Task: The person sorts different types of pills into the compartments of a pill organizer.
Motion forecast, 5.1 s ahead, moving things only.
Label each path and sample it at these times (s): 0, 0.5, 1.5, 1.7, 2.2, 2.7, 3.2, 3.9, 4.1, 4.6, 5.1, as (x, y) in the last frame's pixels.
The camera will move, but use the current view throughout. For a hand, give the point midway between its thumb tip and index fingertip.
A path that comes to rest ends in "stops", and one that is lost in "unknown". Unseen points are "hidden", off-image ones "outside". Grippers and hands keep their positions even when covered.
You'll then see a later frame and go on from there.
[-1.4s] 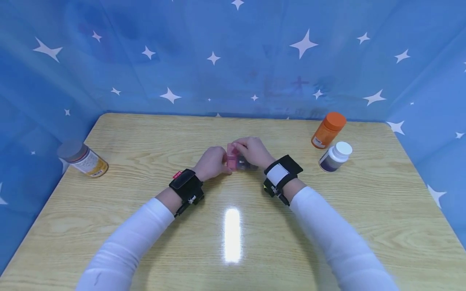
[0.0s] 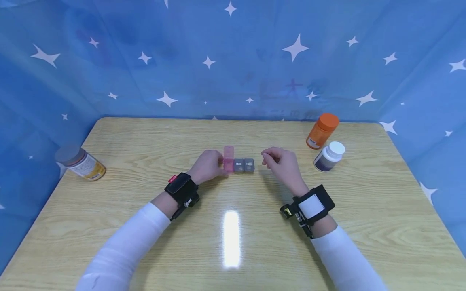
gray bottle with yellow and white label: (86, 166) (86, 166) (89, 164) (89, 164) (148, 155) (240, 195) stops
gray bottle cap with orange inside: (68, 154) (68, 154) (71, 155) (71, 154) (134, 141) (240, 183) stops
left hand: (223, 172) (137, 117) (77, 154) (79, 153) (149, 143) (247, 186) (249, 189) stops
right hand: (261, 154) (264, 162) (267, 162) (268, 162) (269, 160) (270, 160) (268, 160) (235, 184) (236, 184) (234, 185) (245, 171)

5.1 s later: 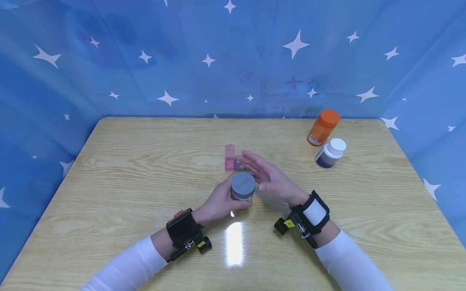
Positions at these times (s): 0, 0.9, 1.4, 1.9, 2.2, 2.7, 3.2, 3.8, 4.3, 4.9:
gray bottle cap with orange inside: (243, 184) (243, 183) (243, 183) (243, 183) (243, 182) (243, 182) (267, 173) (327, 194) stops
right hand: (247, 168) (235, 181) (234, 186) (236, 182) (240, 178) (236, 185) (260, 170) (324, 196) (302, 187) (236, 182)

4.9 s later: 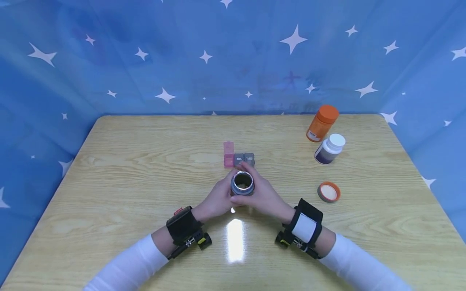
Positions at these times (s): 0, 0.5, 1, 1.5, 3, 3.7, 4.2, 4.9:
pink and gray pill organizer: (239, 159) (239, 159) (239, 159) (239, 160) (229, 159) stops
gray bottle with yellow and white label: (242, 186) (242, 186) (242, 186) (242, 185) (253, 155) (250, 152) stops
left hand: (246, 185) (229, 175) (224, 156) (229, 160) stops
right hand: (235, 180) (234, 186) (234, 186) (234, 186) (243, 157) (239, 150) stops

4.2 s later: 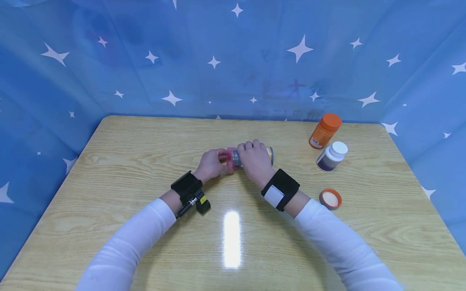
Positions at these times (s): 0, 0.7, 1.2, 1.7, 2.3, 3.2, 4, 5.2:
pink and gray pill organizer: (232, 162) (231, 163) (232, 163) (233, 163) (235, 163) (242, 163) stops
gray bottle with yellow and white label: (253, 157) (252, 157) (252, 156) (251, 156) (254, 157) (246, 196) stops
left hand: (231, 162) (232, 163) (232, 163) (232, 162) (232, 163) (232, 164) (232, 163) (260, 191)
right hand: (242, 154) (241, 154) (240, 154) (239, 155) (244, 159) (240, 196) stops

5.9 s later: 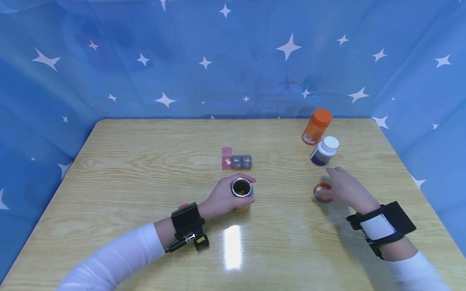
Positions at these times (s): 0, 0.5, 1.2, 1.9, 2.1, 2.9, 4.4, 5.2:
gray bottle cap with orange inside: (323, 192) (320, 190) (246, 186) (242, 187) stops
right hand: (314, 183) (313, 191) (241, 187) (235, 190) (235, 190) (232, 191) (230, 192) (231, 179)

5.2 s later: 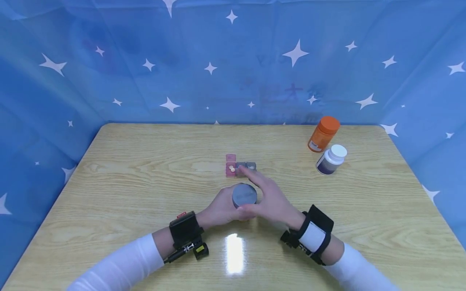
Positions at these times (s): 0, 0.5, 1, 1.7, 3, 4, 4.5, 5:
pink and gray pill organizer: (240, 168) (240, 168) (240, 168) (240, 168) (240, 168) (240, 168) (240, 168) (231, 170)
gray bottle with yellow and white label: (244, 205) (243, 205) (243, 206) (245, 206) (347, 182) (352, 192) stops
gray bottle cap with orange inside: (245, 196) (244, 197) (244, 198) (244, 196) (360, 174) (365, 183) stops
left hand: (253, 202) (253, 199) (252, 200) (253, 202) (232, 201) (220, 172) (225, 167) (228, 165)
right hand: (235, 187) (236, 198) (235, 197) (244, 200) (343, 180) (365, 167) (257, 146) (223, 150)

